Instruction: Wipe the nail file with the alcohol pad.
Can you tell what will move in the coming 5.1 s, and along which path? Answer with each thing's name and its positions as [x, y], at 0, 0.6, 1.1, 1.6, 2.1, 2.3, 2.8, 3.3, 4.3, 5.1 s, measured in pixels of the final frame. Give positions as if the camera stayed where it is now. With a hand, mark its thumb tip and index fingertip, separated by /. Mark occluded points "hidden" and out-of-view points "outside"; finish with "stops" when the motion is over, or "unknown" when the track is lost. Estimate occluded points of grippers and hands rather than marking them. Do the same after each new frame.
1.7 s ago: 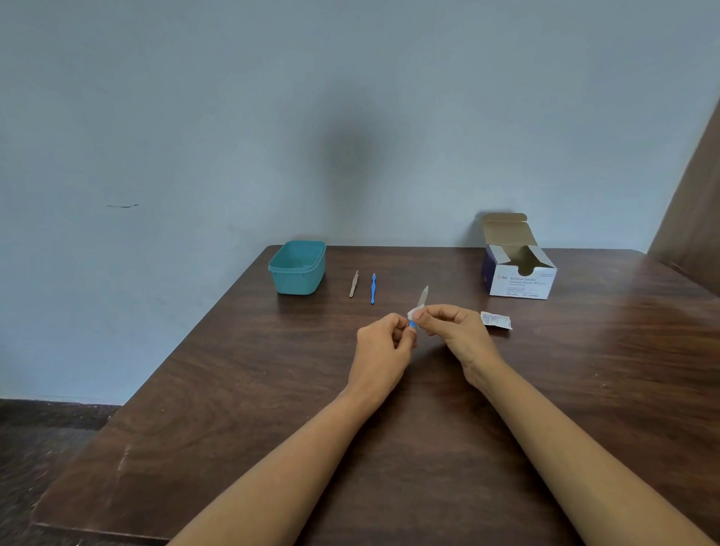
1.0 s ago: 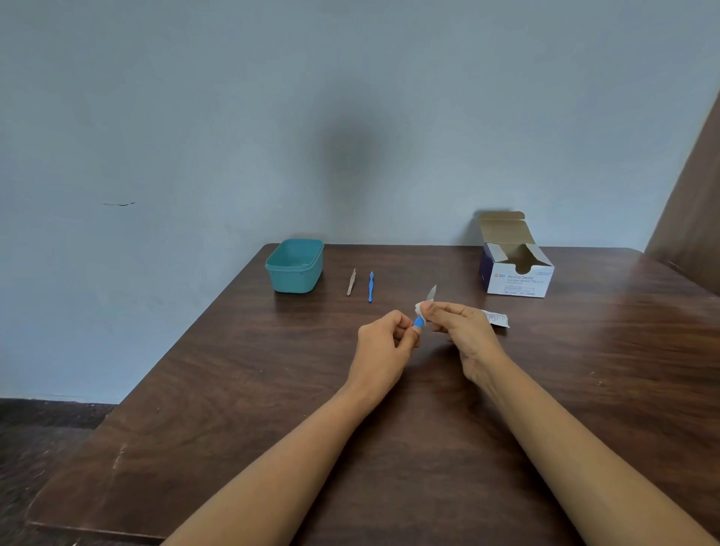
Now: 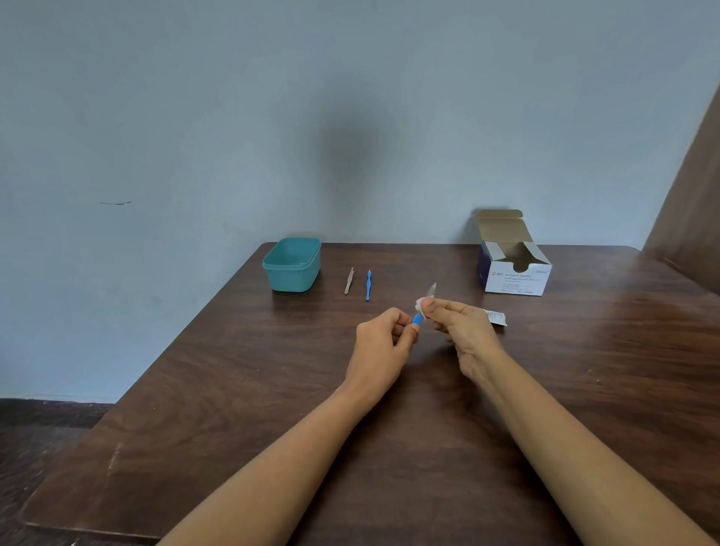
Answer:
metal nail file with blue handle: [423, 308] [428, 313] [430, 318] [434, 317] [423, 304] [414, 297] [410, 295] [421, 294] [414, 297] [414, 297]
small white alcohol pad: [420, 305] [433, 302] [442, 301] [448, 298] [465, 291] [437, 296] [418, 305] stops
right hand: [418, 300]/[417, 301] [432, 296]/[430, 292] [439, 296]/[434, 294] [447, 290]/[442, 293] [464, 287]/[463, 284] [436, 292]/[433, 288] [417, 305]/[414, 300] [413, 303]/[413, 298] [410, 308]/[406, 314] [410, 310]/[404, 314]

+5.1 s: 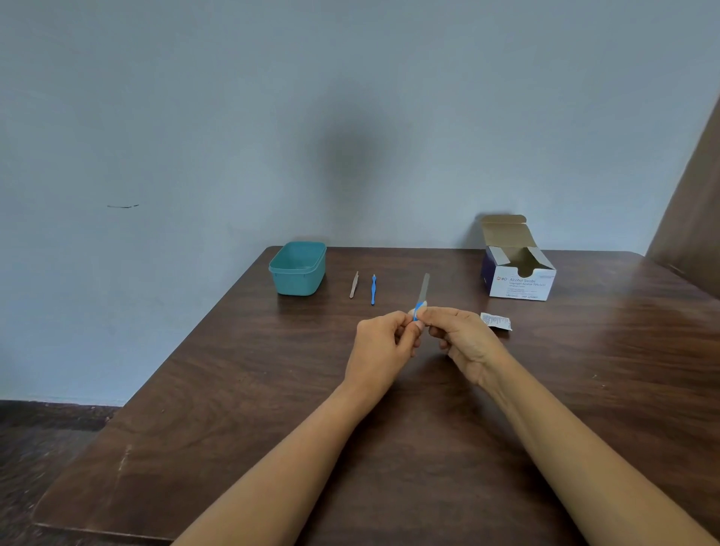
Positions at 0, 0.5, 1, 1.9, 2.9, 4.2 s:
metal nail file with blue handle: [421, 301] [425, 298] [422, 299] [399, 313] [391, 303] [307, 236]
small white alcohol pad: [421, 310] [421, 305] [420, 308] [405, 326] [404, 324] [386, 258]
left hand: [418, 320]/[419, 336] [424, 322]/[425, 337] [426, 327]/[420, 332] [397, 301]/[407, 303] [385, 287]/[394, 288] [304, 211]/[301, 221]
right hand: [416, 314]/[410, 317] [417, 304]/[411, 311] [414, 313]/[411, 317] [399, 334]/[394, 336] [395, 330]/[397, 334] [382, 259]/[380, 268]

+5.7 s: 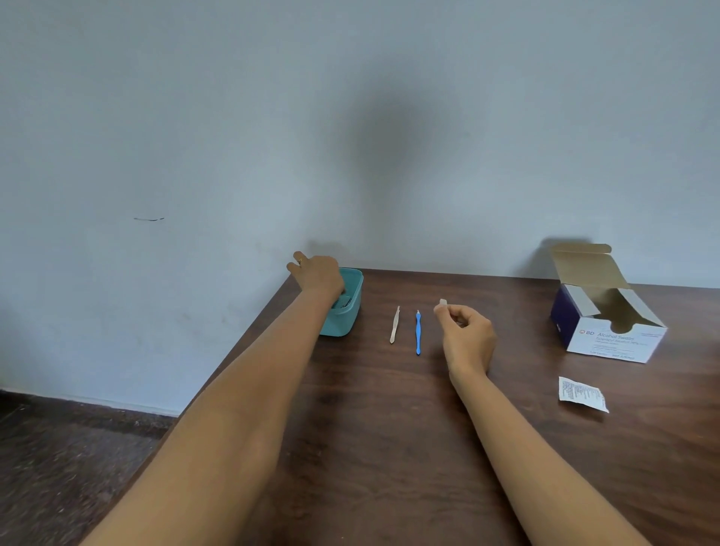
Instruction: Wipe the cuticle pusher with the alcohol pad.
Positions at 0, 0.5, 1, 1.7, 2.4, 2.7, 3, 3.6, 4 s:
small white alcohol pad: [442, 303] [468, 296] [473, 297] [470, 308] [489, 358] [493, 368] [507, 363] [511, 360] [516, 369]
blue cuticle pusher: [419, 333] [419, 333] [425, 330] [435, 324] [472, 399] [493, 409] [509, 421] [506, 425] [502, 426]
left hand: [333, 287]/[323, 279] [424, 305]/[416, 302] [418, 336]/[413, 326] [426, 333]/[427, 342] [458, 398]/[467, 406] [473, 410]/[478, 416] [483, 418]/[488, 426] [476, 417]/[495, 431] [473, 417]/[488, 427]
right hand: [445, 299]/[440, 312] [465, 299]/[475, 296] [474, 301]/[484, 304] [470, 318]/[475, 312] [496, 371]/[490, 356] [502, 366]/[498, 365] [511, 360]/[502, 367] [516, 380]/[508, 365] [516, 381]/[503, 367]

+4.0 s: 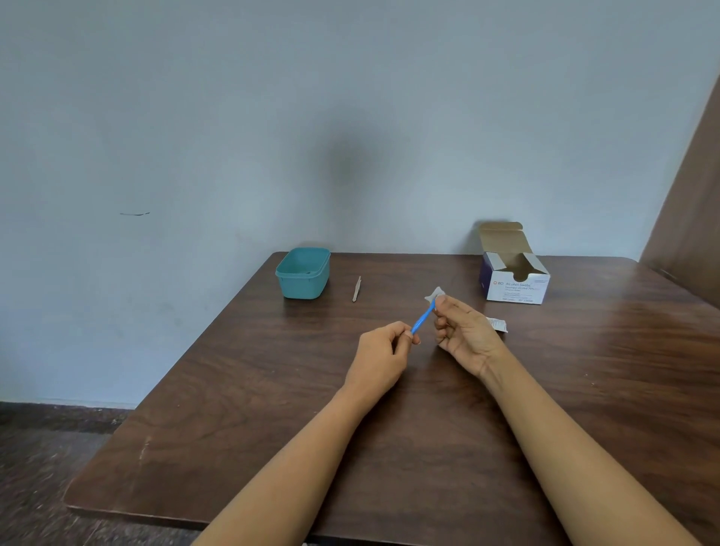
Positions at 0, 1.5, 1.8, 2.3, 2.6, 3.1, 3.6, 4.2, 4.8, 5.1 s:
small white alcohol pad: [435, 296] [435, 298] [437, 299] [436, 299] [439, 299] [437, 296] [439, 299] [441, 300] [448, 295] [452, 293]
right hand: [434, 302]/[429, 298] [434, 301]/[433, 296] [434, 299]/[434, 299] [436, 301]/[437, 297] [441, 296]/[435, 300] [437, 298]/[435, 299] [441, 296]/[432, 296] [445, 296]/[435, 299] [455, 291]/[448, 292] [456, 289]/[452, 294]

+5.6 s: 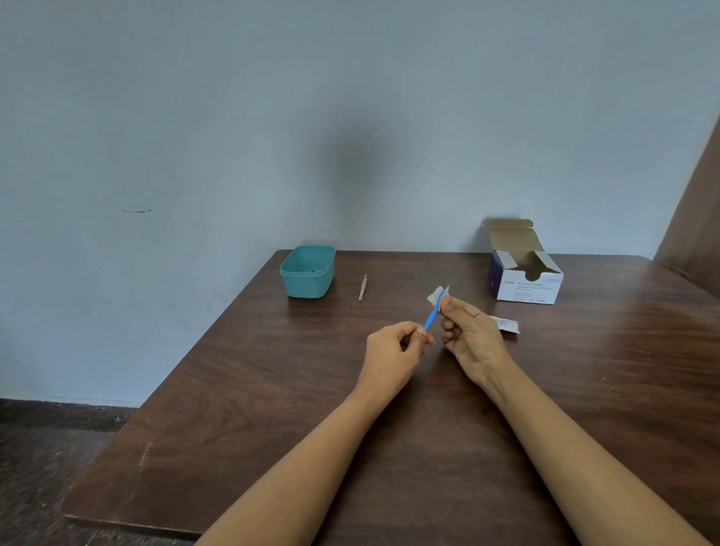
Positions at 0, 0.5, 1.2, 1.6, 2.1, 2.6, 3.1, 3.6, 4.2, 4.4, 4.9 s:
small white alcohol pad: [436, 297] [440, 303] [460, 303] [456, 303] [450, 302] [449, 302] [449, 300] [445, 308] [446, 307] [447, 309] [447, 302]
blue cuticle pusher: [431, 319] [436, 325] [448, 322] [445, 322] [439, 323] stops
left hand: [421, 330]/[435, 338] [430, 336]/[441, 345] [438, 338]/[443, 350] [437, 336]/[446, 348] [430, 336]/[435, 341] [427, 335]/[435, 341] [430, 338]/[435, 341] [433, 340]/[438, 343] [431, 338]/[439, 344] stops
right hand: [440, 302]/[435, 300] [441, 300]/[434, 305] [465, 297]/[455, 300] [459, 296]/[451, 299] [446, 296]/[447, 299] [446, 294]/[442, 298] [441, 298]/[443, 300] [450, 294]/[442, 302] [447, 296]/[438, 306] [452, 294]/[441, 308] [441, 303]/[435, 302]

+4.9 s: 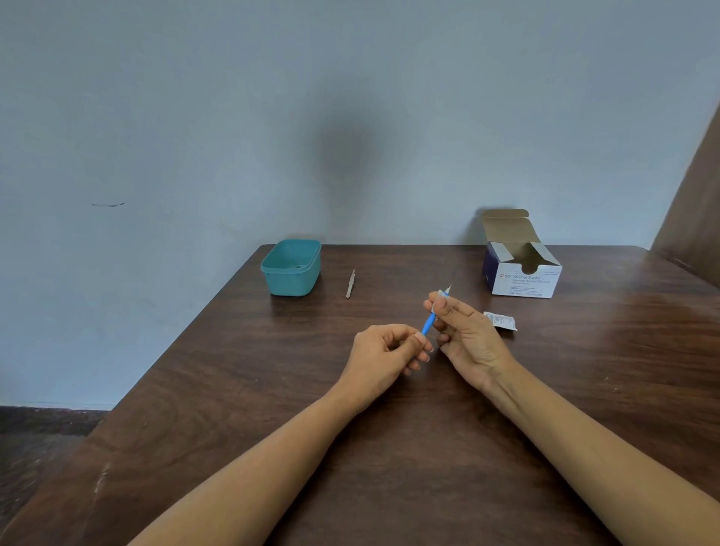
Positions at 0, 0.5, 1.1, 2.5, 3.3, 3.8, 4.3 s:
small white alcohol pad: [440, 299] [441, 305] [433, 295] [446, 305] [439, 298] [425, 306] [418, 313]
right hand: [434, 300]/[427, 299] [442, 289]/[431, 304] [435, 295]/[420, 289] [444, 289]/[445, 300] [437, 295]/[431, 295] [421, 305]/[420, 307] [416, 311]/[415, 315]

